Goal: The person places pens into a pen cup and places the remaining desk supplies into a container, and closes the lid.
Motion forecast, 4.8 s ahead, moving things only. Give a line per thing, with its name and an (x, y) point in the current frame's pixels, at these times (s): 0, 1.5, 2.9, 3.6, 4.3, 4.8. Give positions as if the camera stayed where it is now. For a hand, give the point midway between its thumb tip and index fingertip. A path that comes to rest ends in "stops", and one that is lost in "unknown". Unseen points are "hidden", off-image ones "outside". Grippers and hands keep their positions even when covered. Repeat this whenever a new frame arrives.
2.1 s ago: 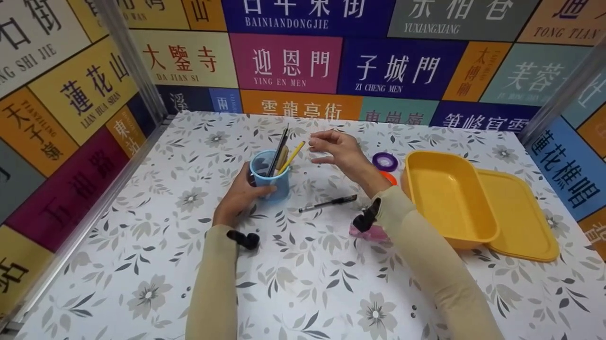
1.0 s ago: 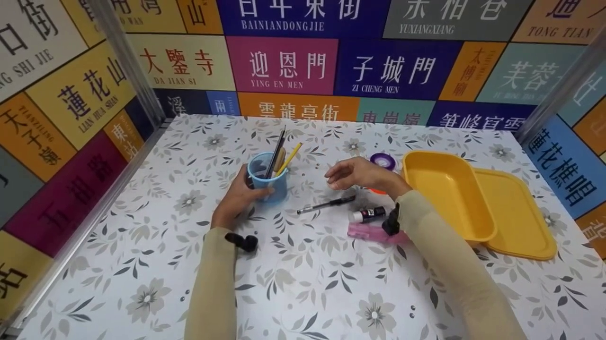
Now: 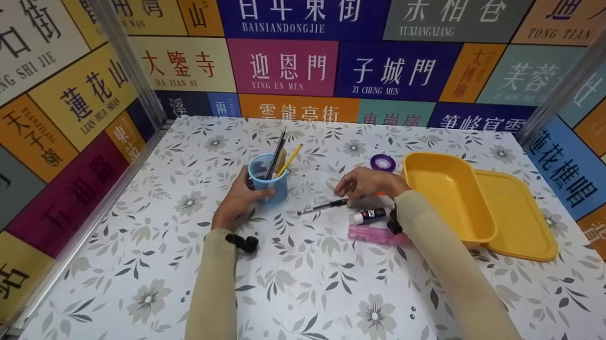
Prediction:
black and clear pen: (327, 206) (330, 184) (322, 147) (301, 146) (290, 157) (283, 168)
right hand: (348, 194) (353, 176) (344, 122) (324, 123) (308, 135) (299, 145)

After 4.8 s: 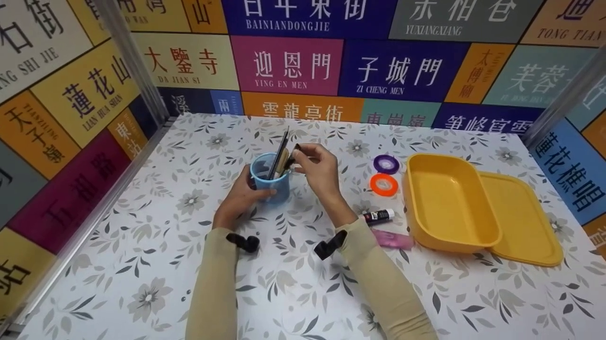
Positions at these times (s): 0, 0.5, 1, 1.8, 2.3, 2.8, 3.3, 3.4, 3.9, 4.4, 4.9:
right hand: (302, 145) (302, 149) (319, 146) (386, 142) (432, 140) (454, 151) (486, 165) (492, 168) (500, 180) (496, 188) (491, 190)

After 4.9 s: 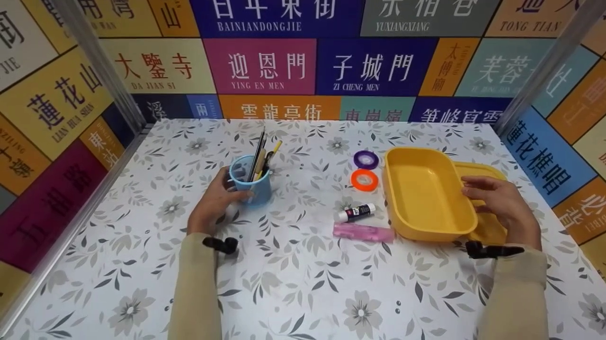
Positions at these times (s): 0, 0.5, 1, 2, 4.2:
left hand: (253, 175) (245, 173) (234, 165) (234, 145) (353, 210)

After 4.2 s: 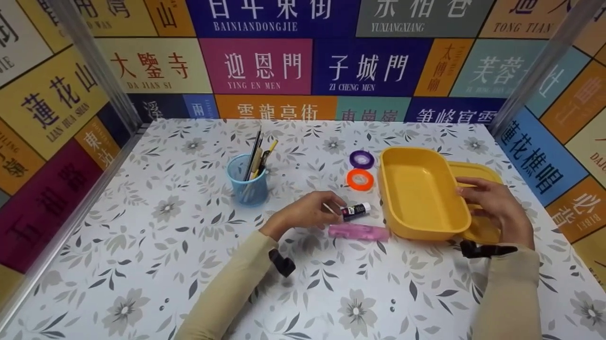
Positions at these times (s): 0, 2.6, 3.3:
pink translucent tube: (359, 232) (374, 210) (401, 216)
left hand: (348, 210) (368, 214) (402, 210)

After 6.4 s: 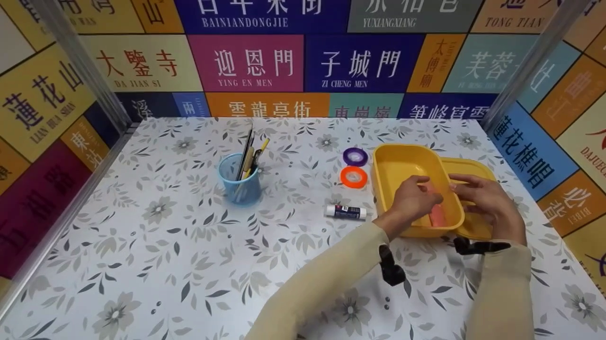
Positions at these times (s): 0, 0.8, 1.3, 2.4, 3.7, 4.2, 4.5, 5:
black and white glue stick: (346, 212) (346, 212) (346, 212) (346, 212) (346, 213) (346, 205) (350, 203) (367, 194)
left hand: (440, 185) (415, 178) (384, 178) (363, 195) (354, 208) (356, 202) (361, 199) (378, 189)

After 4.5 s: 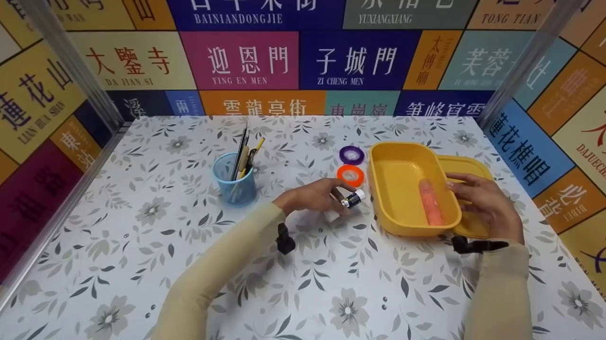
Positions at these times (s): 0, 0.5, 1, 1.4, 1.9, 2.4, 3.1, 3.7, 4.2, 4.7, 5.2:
black and white glue stick: (347, 203) (364, 194) (387, 188) (408, 187) (424, 186) (422, 197) (406, 200) (390, 203) stops
left hand: (358, 199) (375, 188) (397, 177) (415, 174) (426, 174) (424, 185) (423, 193) (408, 165) (394, 156) (368, 147) (352, 151)

